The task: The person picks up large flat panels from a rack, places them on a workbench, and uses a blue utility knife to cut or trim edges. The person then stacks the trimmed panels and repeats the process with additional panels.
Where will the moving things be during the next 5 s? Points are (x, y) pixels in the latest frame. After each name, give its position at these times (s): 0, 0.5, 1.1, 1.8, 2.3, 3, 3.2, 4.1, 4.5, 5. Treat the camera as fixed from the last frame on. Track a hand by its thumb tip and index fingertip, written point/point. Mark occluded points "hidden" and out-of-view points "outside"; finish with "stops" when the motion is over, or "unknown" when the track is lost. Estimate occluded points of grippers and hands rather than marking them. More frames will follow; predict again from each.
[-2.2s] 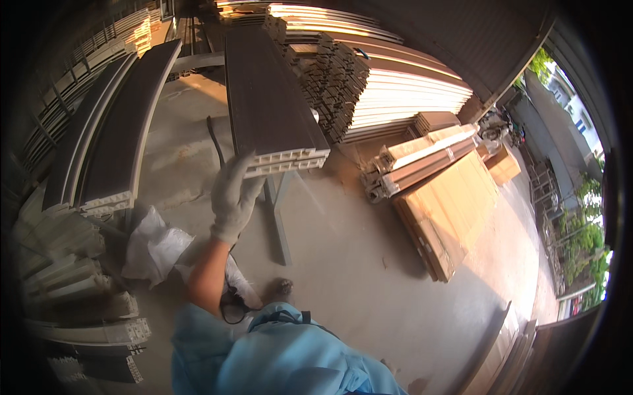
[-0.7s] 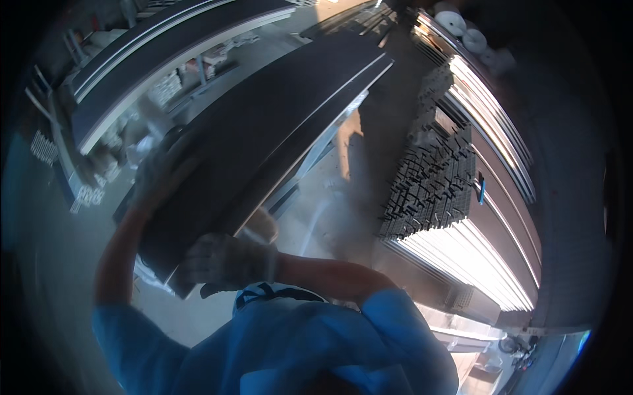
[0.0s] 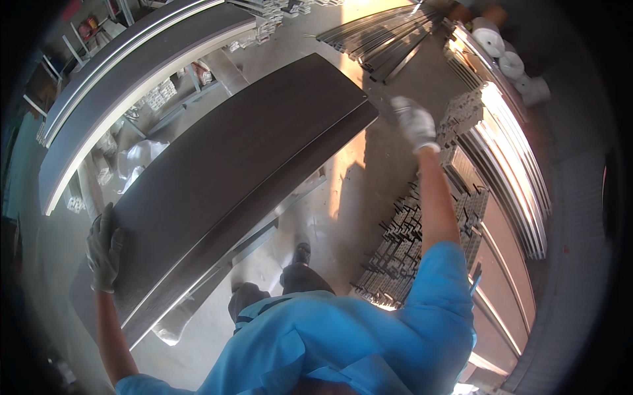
dark brown grooved panel: (237, 188) (238, 151) stops
black rubber seal strip: hidden hidden (128, 200) (114, 158) (216, 144) (320, 154) (289, 142) (298, 137) (302, 135) (278, 149)
blue utility knife: (476, 279) (476, 279) (476, 279) (476, 279) (476, 279) (476, 279) (476, 279) (477, 264) (471, 208) (430, 148)
left hand: (119, 230)/(108, 208) (117, 202)/(116, 200) (129, 219)/(128, 209) (83, 191)/(89, 184) (167, 177)/(171, 147) (316, 158)/(318, 149) (303, 141)/(306, 130) (299, 136)/(291, 120) (307, 136)/(306, 128) (326, 133)/(326, 128)
right hand: (393, 112)/(399, 112) (356, 148)/(355, 144) (420, 215)/(422, 218) (147, 148)/(152, 131) (266, 134)/(265, 117) (375, 138)/(371, 129) (374, 120)/(367, 106) (474, 264)/(484, 262) (468, 216)/(469, 198) (413, 145)/(406, 146)

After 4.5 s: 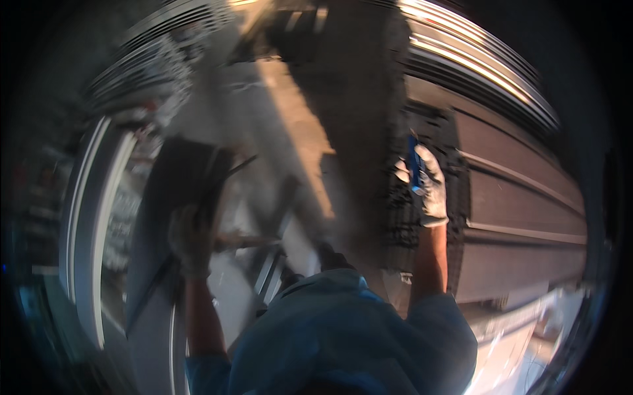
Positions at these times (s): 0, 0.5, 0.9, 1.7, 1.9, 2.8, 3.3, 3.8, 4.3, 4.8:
black rubber seal strip: (198, 212) (180, 244) (184, 244) (181, 232) (171, 249) (188, 219) (177, 260) (186, 279) (195, 289) (192, 283)
blue utility knife: (413, 166) (315, 135) (256, 124) (241, 116) (240, 117) (280, 129) (272, 151) (232, 146) (201, 219) (217, 191)
left hand: (200, 212)/(195, 207) (207, 203)/(203, 200) (212, 203)/(207, 201) (220, 164)/(210, 145) (222, 158)/(215, 140) (189, 221)/(174, 199) (160, 298)/(159, 295) (189, 305)/(184, 301) (198, 301)/(194, 303) (197, 302)/(193, 303)
right hand: (418, 175)/(415, 147) (305, 141)/(303, 144) (245, 141)/(246, 140) (229, 132)/(228, 129) (227, 132)/(226, 129) (281, 123)/(275, 123) (267, 141)/(264, 140) (241, 144)/(247, 134) (220, 209)/(227, 197) (238, 180)/(244, 170)

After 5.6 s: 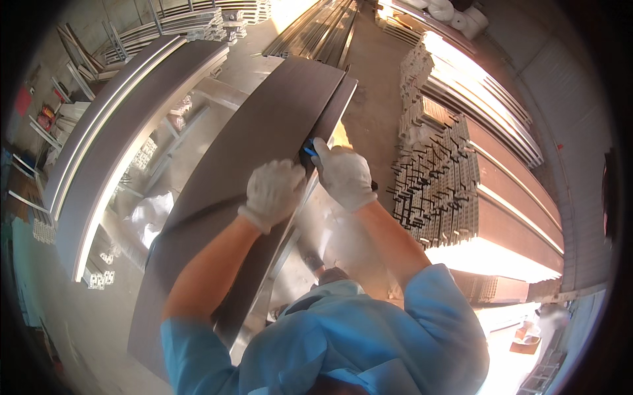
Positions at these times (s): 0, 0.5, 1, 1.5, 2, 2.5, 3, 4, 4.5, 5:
black rubber seal strip: (292, 173) (229, 208) (254, 224) (269, 230) (238, 234) (248, 233) (270, 226) (272, 216) (275, 205) (280, 209)
blue utility knife: (313, 152) (313, 141) (313, 143) (270, 234) (269, 264) (285, 217) (239, 302) (238, 315) (208, 377) (215, 364)
left hand: (302, 179)/(297, 179) (189, 301)/(181, 295) (226, 325)/(214, 331) (239, 320)/(229, 324) (183, 353)/(173, 349) (188, 384)/(193, 387) (190, 376)/(195, 378) (199, 381)/(196, 378) stops
right hand: (316, 153)/(322, 143) (312, 147)/(321, 141) (315, 150)/(322, 144) (273, 245)/(280, 232) (267, 275)/(273, 254) (287, 224)/(297, 212) (246, 312)/(255, 302) (240, 323)/(247, 313) (214, 385)/(215, 374) (219, 371)/(222, 362)

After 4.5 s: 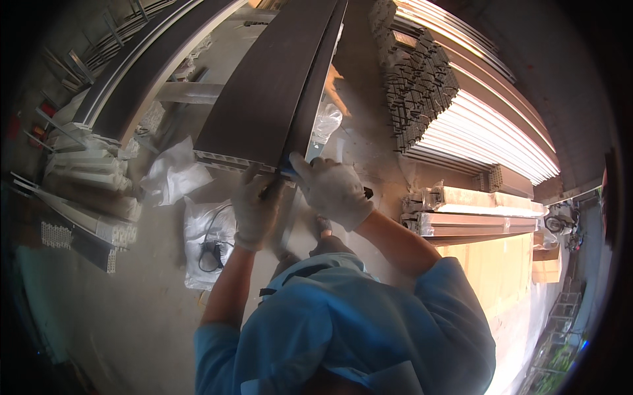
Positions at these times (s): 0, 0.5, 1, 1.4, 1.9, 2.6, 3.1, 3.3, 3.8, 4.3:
black rubber seal strip: (305, 84) (308, 87) (305, 82) (307, 86) (309, 100) stops
blue utility knife: (291, 169) (299, 146) (313, 127) (309, 103) (327, 40) (339, 3) (340, 6) (337, 16) (313, 111) (310, 109)
left hand: (281, 181)/(276, 176) (277, 181)/(274, 176) (271, 182)/(269, 179) (270, 192)/(266, 181) (238, 83)/(224, 77) (261, 49)/(245, 59) (266, 43)/(247, 52) (266, 43)/(244, 53) (271, 65)/(252, 50) (232, 138)/(226, 120)
right hand: (298, 180)/(299, 159) (303, 154)/(306, 139) (313, 134)/(317, 122) (313, 109)/(320, 102) (328, 43)/(333, 42) (343, 5)/(342, 5) (341, 6)/(344, 6) (336, 16)/(341, 17) (315, 114)/(316, 101) (310, 111)/(319, 105)

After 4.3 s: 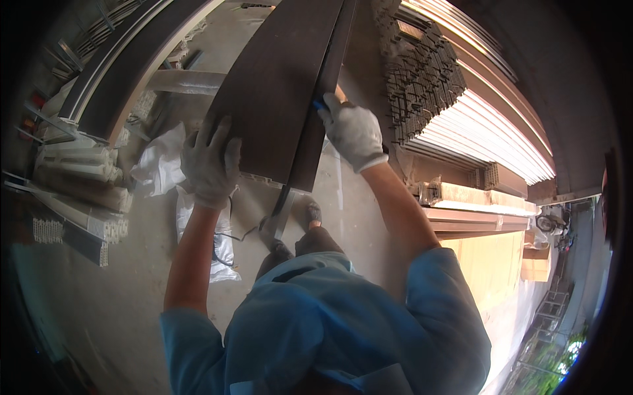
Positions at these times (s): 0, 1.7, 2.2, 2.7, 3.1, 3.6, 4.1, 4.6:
black rubber seal strip: (318, 84) (298, 99) (296, 101) (295, 85) stops
blue utility knife: (320, 106) (329, 221) (310, 228) (355, 228) (389, 174) (409, 101) (386, 21) outside
black rubber seal strip: hidden hidden hidden (249, 258) (194, 234) (189, 219) (184, 232) (195, 253)
left hand: (234, 138)/(226, 116) (279, 227)/(283, 221) (272, 238)/(279, 244) (233, 263)/(246, 266) (202, 220)/(215, 211) (191, 197)/(196, 184) (183, 210)/(192, 201) (194, 233)/(197, 227)
right hand: (321, 108)/(331, 102) (342, 239)/(345, 224) (319, 239)/(322, 222) (361, 236)/(365, 229) (377, 181)/(384, 180) (400, 102)/(402, 104) (378, 24)/(375, 23) outside

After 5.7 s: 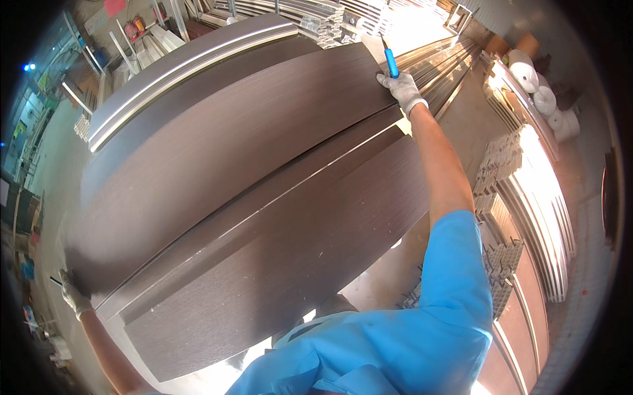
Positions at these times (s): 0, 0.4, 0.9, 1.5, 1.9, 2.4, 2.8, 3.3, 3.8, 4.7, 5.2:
dark brown grooved panel: (237, 163) (239, 167) (245, 178) (208, 199) (208, 199) (208, 199) (208, 199) (257, 217) (224, 221) (169, 227) (169, 227)
dark brown grooved panel: (292, 257) (292, 257) (292, 257) (270, 281) (261, 285) (243, 182) (244, 170) (241, 174) (269, 242) (217, 269) (217, 269)
blue utility knife: (391, 62) (381, 77) (381, 90) (436, 141) (458, 138) (384, 87) (371, 76) (369, 79) (422, 127) (288, 173) (139, 303)
black rubber seal strip: (59, 282) (77, 273) (83, 279) (136, 361) (127, 368) (83, 280) (85, 271) (84, 274) (110, 340) (105, 339) (85, 336)
left hand: (60, 269)/(70, 269) (78, 262)/(88, 264) (90, 273)/(92, 272) (136, 352)/(142, 348) (126, 356)/(129, 351) (87, 271)/(92, 277) (90, 263)/(94, 269) (91, 268)/(93, 265) (112, 329)/(113, 324) (100, 332)/(99, 321) (74, 328)/(69, 321)
right hand: (375, 76)/(383, 81) (370, 94)/(378, 90) (379, 99)/(387, 98) (431, 148)/(434, 154) (448, 148)/(448, 151) (379, 101)/(391, 104) (364, 85)/(374, 85) (363, 89)/(369, 87) (415, 135)/(422, 132) (285, 185)/(295, 163) (155, 292)/(152, 290)

